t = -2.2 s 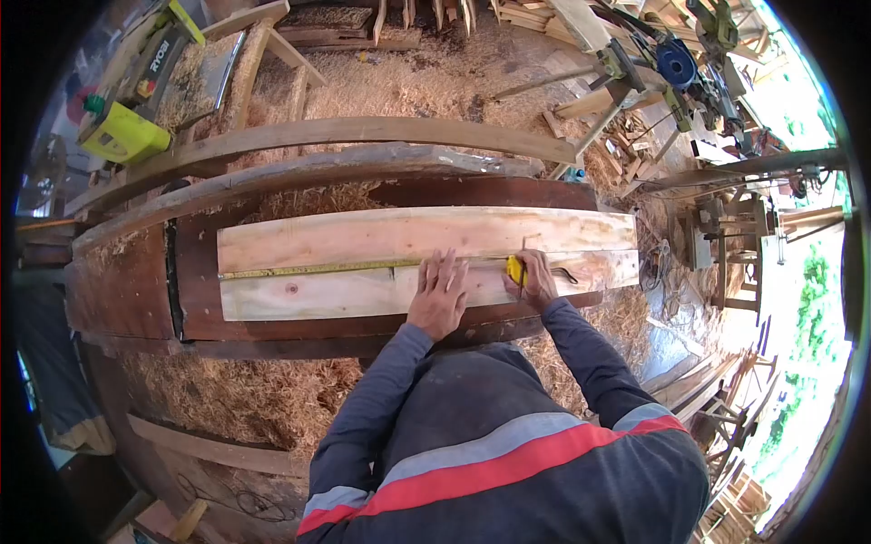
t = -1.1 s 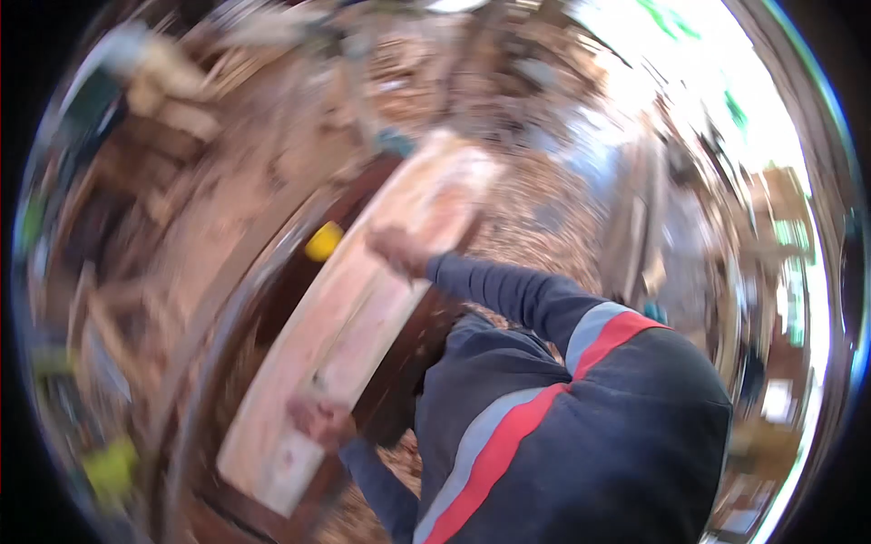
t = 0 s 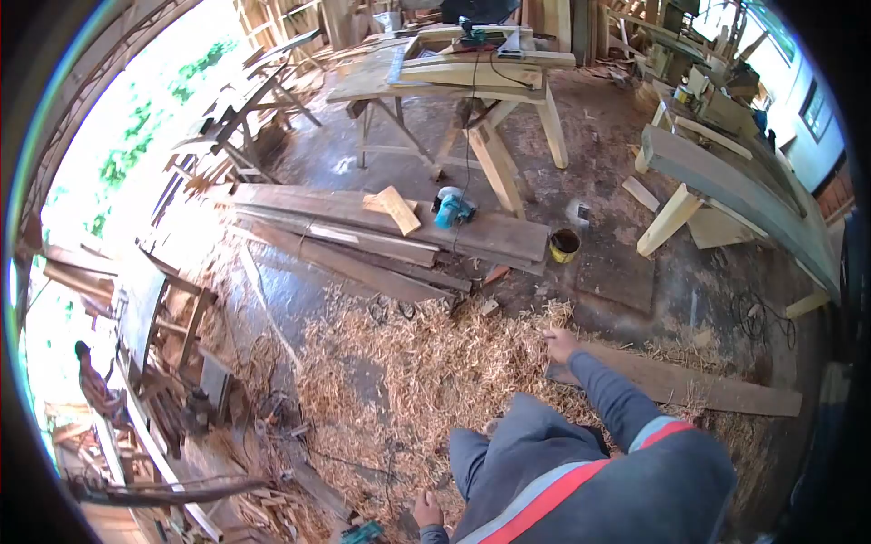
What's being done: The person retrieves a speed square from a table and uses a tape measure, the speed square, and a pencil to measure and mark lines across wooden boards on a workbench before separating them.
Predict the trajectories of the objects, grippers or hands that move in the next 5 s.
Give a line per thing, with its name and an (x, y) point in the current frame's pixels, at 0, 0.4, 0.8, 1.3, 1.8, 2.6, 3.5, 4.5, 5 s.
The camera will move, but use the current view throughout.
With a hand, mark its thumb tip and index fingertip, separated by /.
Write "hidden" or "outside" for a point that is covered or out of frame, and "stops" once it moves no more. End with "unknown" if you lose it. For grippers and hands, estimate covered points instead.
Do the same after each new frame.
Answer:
gray triangular speed square: hidden hidden hidden (425, 51) (425, 51) (425, 50) (428, 43) (370, 78) (348, 285)
pencil: (550, 335) (597, 367) (516, 223) (464, 67) (452, 70) (455, 71) (454, 68) (455, 73) hidden
left hand: (432, 493)/(426, 491) (409, 380)/(403, 385) (373, 191)/(370, 193) (408, 59)/(407, 60) (416, 46)/(415, 46) (423, 47)/(417, 44) (420, 33)/(418, 33) (338, 70)/(335, 70) (311, 325)/(304, 333)
right hand: (543, 337)/(542, 341) (592, 369)/(591, 374) (514, 214)/(520, 221) (458, 69)/(460, 65) (452, 73)/(453, 67) (451, 76)/(452, 69) (451, 72)/(452, 67) (453, 78)/(454, 73) (400, 117)/(401, 109)

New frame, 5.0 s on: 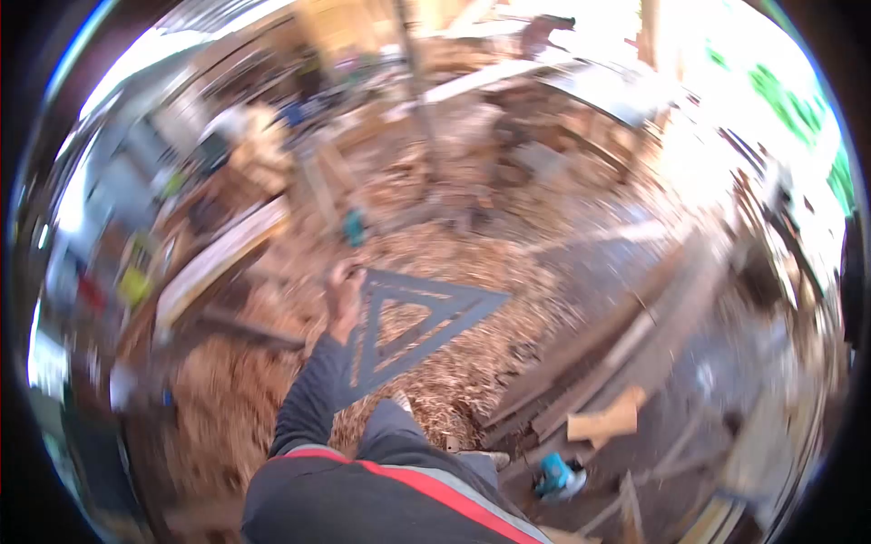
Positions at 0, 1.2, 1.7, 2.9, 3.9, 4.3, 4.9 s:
gray triangular speed square: (401, 322) (199, 320) (241, 234) (267, 238) (271, 237) (265, 233) (228, 257)
left hand: (360, 271)/(360, 262) (203, 309)/(210, 302) (196, 282)/(198, 286) (187, 272)/(183, 275) (187, 274)/(182, 273) (186, 274)/(181, 273) (178, 270)/(177, 269)
right hand: (657, 484)/(666, 491) (221, 304)/(225, 308) (248, 230)/(257, 233) (268, 215)/(276, 218) (271, 216)/(280, 216) (266, 214)/(273, 215) (223, 264)/(230, 270)

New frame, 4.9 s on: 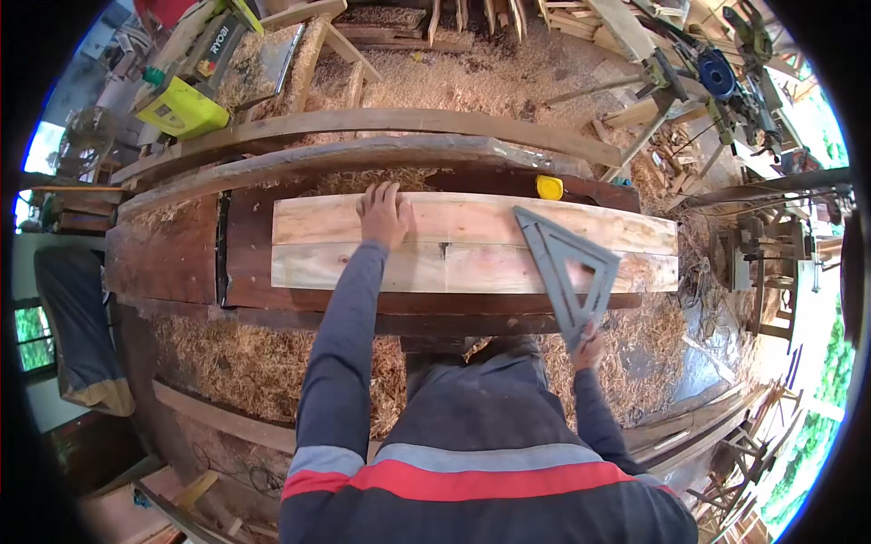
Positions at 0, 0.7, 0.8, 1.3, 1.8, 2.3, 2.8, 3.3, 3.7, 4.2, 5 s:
gray triangular speed square: (572, 269) (426, 255) (413, 247) (404, 245) (400, 247) (401, 240) stops
pencil: hidden (461, 313) (449, 308) (488, 348) (530, 335) (528, 325) (528, 342) (538, 365) (537, 367) (533, 363) (532, 357)
left hand: (403, 198)/(394, 185) (437, 204)/(430, 193) (417, 197)/(411, 194) (408, 192)/(397, 192) stops
right hand: (589, 323)/(586, 332) (463, 296)/(464, 303) (449, 295)/(456, 302) (504, 324)/(499, 328) (518, 307)/(508, 308) (526, 310)/(519, 304) (525, 324)/(520, 319) (533, 344)/(527, 341) (537, 343)/(530, 337) (533, 338)/(523, 333) (534, 335)/(523, 333)

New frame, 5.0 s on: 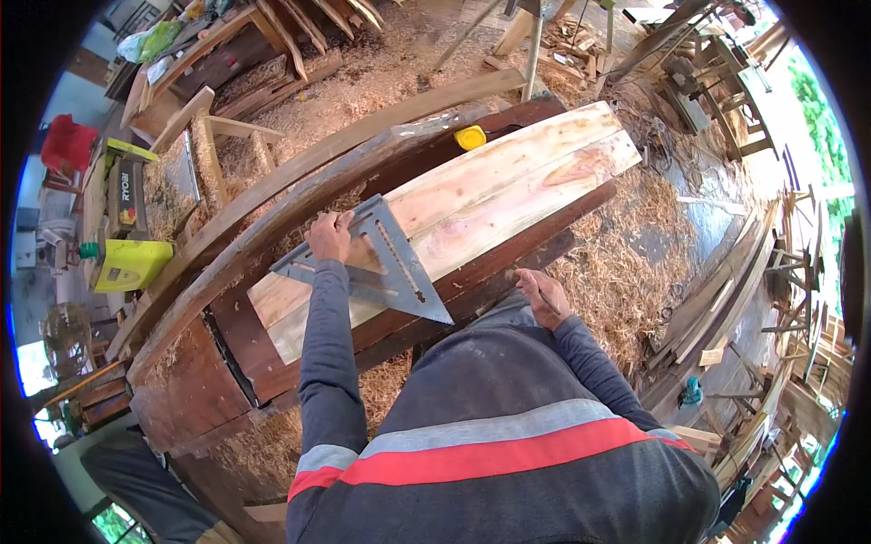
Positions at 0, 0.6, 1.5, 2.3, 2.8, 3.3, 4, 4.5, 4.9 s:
gray triangular speed square: (372, 258) (372, 260) (373, 262) (368, 262) (373, 262) (371, 263) (373, 263) (369, 262) (317, 286)
pencil: (539, 294) (499, 274) (426, 244) (429, 211) (419, 223) (449, 236) (434, 243) (490, 286) (530, 304)
left hand: (350, 212)/(341, 220) (349, 216)/(338, 218) (348, 215)/(338, 216) (354, 220)/(339, 210) (352, 221)/(337, 215) (354, 221)/(339, 214) (352, 220)/(337, 213) (346, 222)/(339, 217) (270, 271)/(269, 270)
right hand: (528, 273)/(520, 278) (487, 263)/(487, 249) (410, 240)/(408, 233) (415, 203)/(414, 197) (399, 225)/(397, 221) (429, 234)/(426, 231) (416, 243)/(415, 244) (476, 284)/(470, 280) (514, 296)/(508, 291)

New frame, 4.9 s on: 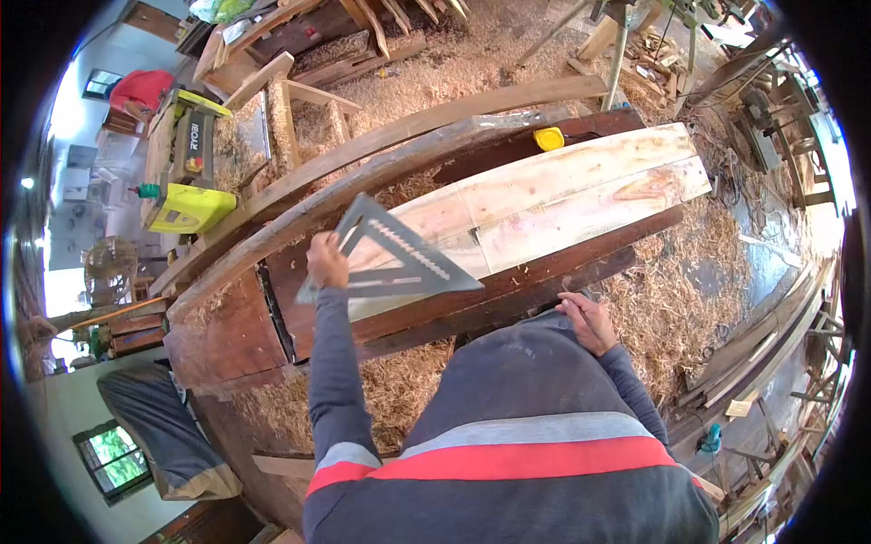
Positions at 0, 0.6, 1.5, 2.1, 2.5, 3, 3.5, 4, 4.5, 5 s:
yellow tape measure: (548, 139) (548, 139) (550, 120) (524, 330) (572, 380) (561, 421) (478, 377) (324, 309) (352, 297) (353, 296)
gray triangular speed square: (377, 258) (329, 378) (334, 340) (328, 336) stops
pencil: (581, 314) (578, 161) (566, 121) (573, 326) (605, 367) (600, 403) (506, 355) (474, 241) (477, 221) (481, 221)
left hand: (334, 236)/(333, 235) (355, 398)/(355, 406) (316, 352)/(308, 355) (539, 338)/(533, 312) (574, 387)/(564, 363) (564, 399)/(567, 392) (498, 389)/(476, 349) (346, 300)/(341, 302) (359, 280)/(353, 276) (359, 271)/(355, 269)
right hand: (568, 303)/(563, 297) (561, 158)/(571, 145) (543, 123)/(561, 115) (552, 334)/(544, 326) (589, 373)/(587, 364) (575, 398)/(571, 384) (482, 364)/(493, 353) (451, 253)/(461, 244) (466, 226)/(468, 221) (472, 222)/(470, 220)

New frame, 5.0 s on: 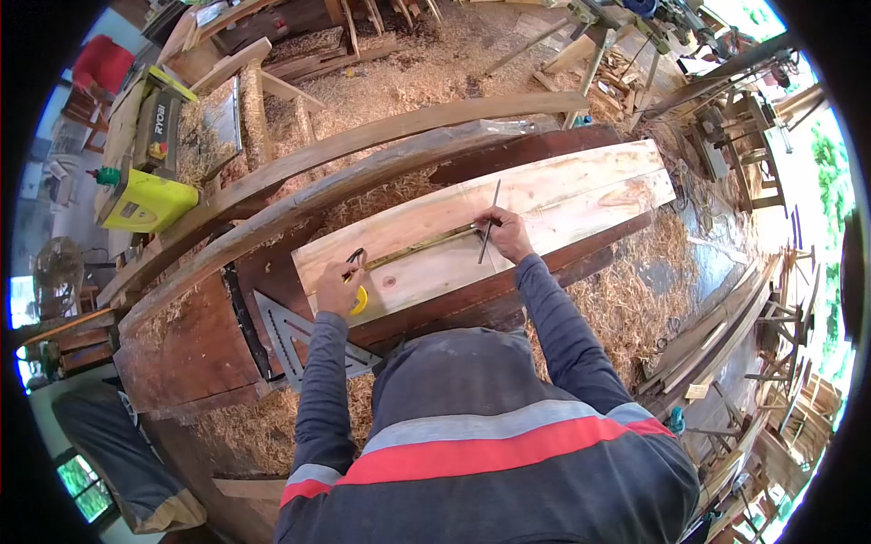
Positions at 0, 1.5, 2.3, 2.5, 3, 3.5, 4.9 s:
yellow tape measure: (355, 299) (354, 360) (312, 364) (312, 364) (310, 362) (312, 360) (310, 354)
pencil: (489, 222) (491, 269) (498, 264) (498, 265) (500, 266) (506, 267) (498, 261)
left hand: (361, 272)/(355, 270) (366, 335)/(361, 332) (315, 336)/(312, 331) (315, 337)/(313, 332) (316, 334)/(316, 330) (313, 333)/(312, 329) (311, 326)/(309, 324)
right hand: (480, 222)/(477, 220) (493, 285)/(485, 284) (493, 269)/(492, 266) (493, 269)/(492, 266) (495, 268)/(492, 265) (502, 265)/(494, 261) (497, 261)/(492, 261)

